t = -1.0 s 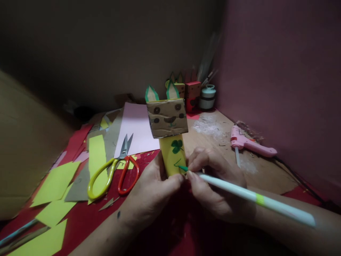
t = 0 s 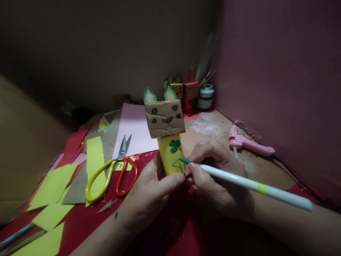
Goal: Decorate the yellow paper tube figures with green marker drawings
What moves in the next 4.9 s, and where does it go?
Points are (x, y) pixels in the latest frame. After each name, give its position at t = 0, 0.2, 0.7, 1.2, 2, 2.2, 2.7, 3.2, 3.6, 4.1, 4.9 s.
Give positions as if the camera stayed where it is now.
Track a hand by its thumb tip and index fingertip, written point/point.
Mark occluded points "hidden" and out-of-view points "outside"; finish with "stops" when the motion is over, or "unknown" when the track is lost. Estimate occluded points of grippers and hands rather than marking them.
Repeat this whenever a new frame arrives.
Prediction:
white marker with green tip: (246, 183) (244, 182) (244, 182) (248, 178) (249, 179) (249, 179) (252, 181) (252, 185) (253, 191) (256, 178) (253, 178)
left hand: (192, 170)/(186, 155) (192, 172)/(185, 154) (190, 171)/(184, 155) (191, 173)/(184, 156) (191, 172)/(185, 155) (192, 174)/(186, 156) (192, 172)/(185, 155) (191, 172)/(185, 155) (192, 174)/(186, 159) (193, 173)/(185, 156) (193, 173)/(189, 162)
right hand: (190, 166)/(195, 167) (189, 166)/(193, 167) (190, 165)/(195, 168) (191, 163)/(195, 168) (191, 162)/(197, 168) (192, 163)/(195, 168) (193, 164)/(198, 170) (193, 168)/(198, 175) (192, 173)/(196, 180) (193, 168)/(199, 172) (189, 166)/(196, 169)

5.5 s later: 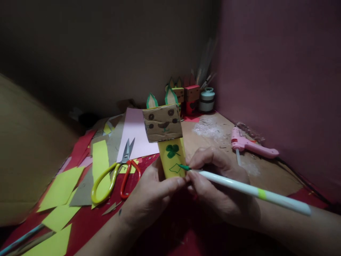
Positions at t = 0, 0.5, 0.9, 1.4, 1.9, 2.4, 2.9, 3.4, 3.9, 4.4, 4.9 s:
white marker with green tip: (245, 188) (244, 190) (243, 190) (243, 190) (241, 188) (241, 187) (244, 188) (245, 187) (252, 183) (252, 176) (252, 178)
right hand: (189, 175)/(194, 175) (188, 174)/(192, 175) (188, 174)/(192, 176) (188, 174)/(191, 177) (188, 172)/(191, 174) (188, 171)/(192, 173) (189, 171)/(193, 175) (189, 171)/(194, 175) (189, 169)/(194, 173) (191, 167)/(197, 172) (187, 169)/(196, 171)

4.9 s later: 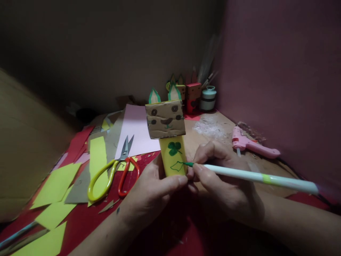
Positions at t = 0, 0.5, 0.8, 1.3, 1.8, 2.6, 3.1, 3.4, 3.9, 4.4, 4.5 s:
white marker with green tip: (256, 177) (257, 175) (257, 175) (257, 179) (258, 179) (258, 186) (257, 190) (254, 193) (256, 190) (258, 183) (258, 183)
left hand: (195, 176)/(187, 160) (194, 177)/(189, 162) (195, 177)/(188, 163) (193, 175)/(187, 160) (194, 176)/(187, 159) (195, 174)/(187, 160) (194, 182)/(188, 161) (194, 181)/(187, 163) (192, 183)/(189, 160) (194, 176)/(188, 161) (194, 177)/(188, 161)
right hand: (188, 167)/(198, 170) (191, 165)/(198, 170) (192, 166)/(198, 169) (191, 164)/(197, 169) (190, 166)/(198, 170) (194, 170)/(199, 175) (194, 174)/(198, 179) (192, 177)/(196, 183) (194, 174)/(197, 179) (193, 166)/(198, 172) (193, 166)/(198, 172)

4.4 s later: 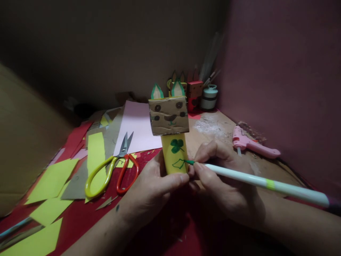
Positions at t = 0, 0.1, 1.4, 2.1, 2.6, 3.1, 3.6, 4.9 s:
white marker with green tip: (261, 182) (261, 182) (262, 185) (261, 191) (260, 190) (261, 184) (259, 192) (262, 185)
left hand: (195, 174)/(189, 158) (195, 175)/(188, 159) (196, 173)/(189, 158) (194, 181)/(190, 158) (196, 180)/(190, 158) (197, 175)/(189, 159) (197, 178)/(191, 159) (198, 174)/(190, 160)
right hand: (195, 164)/(199, 169) (194, 164)/(199, 170) (194, 168)/(201, 173) (195, 171)/(200, 177) (194, 170)/(199, 175) (195, 165)/(200, 170) (195, 171)/(199, 176) (196, 166)/(200, 172)

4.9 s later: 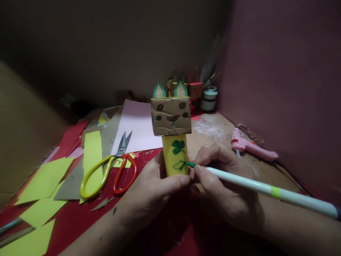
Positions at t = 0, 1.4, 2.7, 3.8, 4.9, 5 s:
white marker with green tip: (263, 188) (261, 189) (257, 201) (258, 201) (260, 195) (259, 199)
left hand: (198, 175)/(190, 161) (197, 176)/(192, 158) (193, 181)/(190, 160) stops
right hand: (196, 167)/(200, 173) (197, 166)/(200, 173) (193, 175)/(197, 178) (191, 177)/(196, 181) (194, 171)/(199, 175) (192, 175)/(196, 177)

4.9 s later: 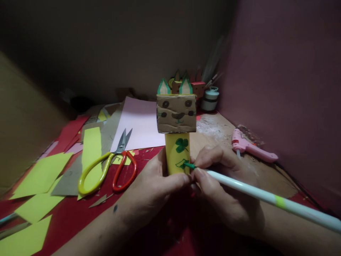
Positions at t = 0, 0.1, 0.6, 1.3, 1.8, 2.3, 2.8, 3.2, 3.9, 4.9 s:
white marker with green tip: (263, 196) (262, 199) (260, 201) (260, 201) (264, 192) (264, 190) (261, 200) (257, 200) (265, 194) (265, 193)
right hand: (196, 170)/(201, 174) (194, 173)/(199, 176) (192, 176)/(198, 179) (191, 177)/(198, 179) (195, 168)/(201, 173) (197, 166)/(202, 171) (194, 173)/(198, 176) (192, 177)/(197, 178) (196, 168)/(203, 174) (198, 166)/(202, 171)

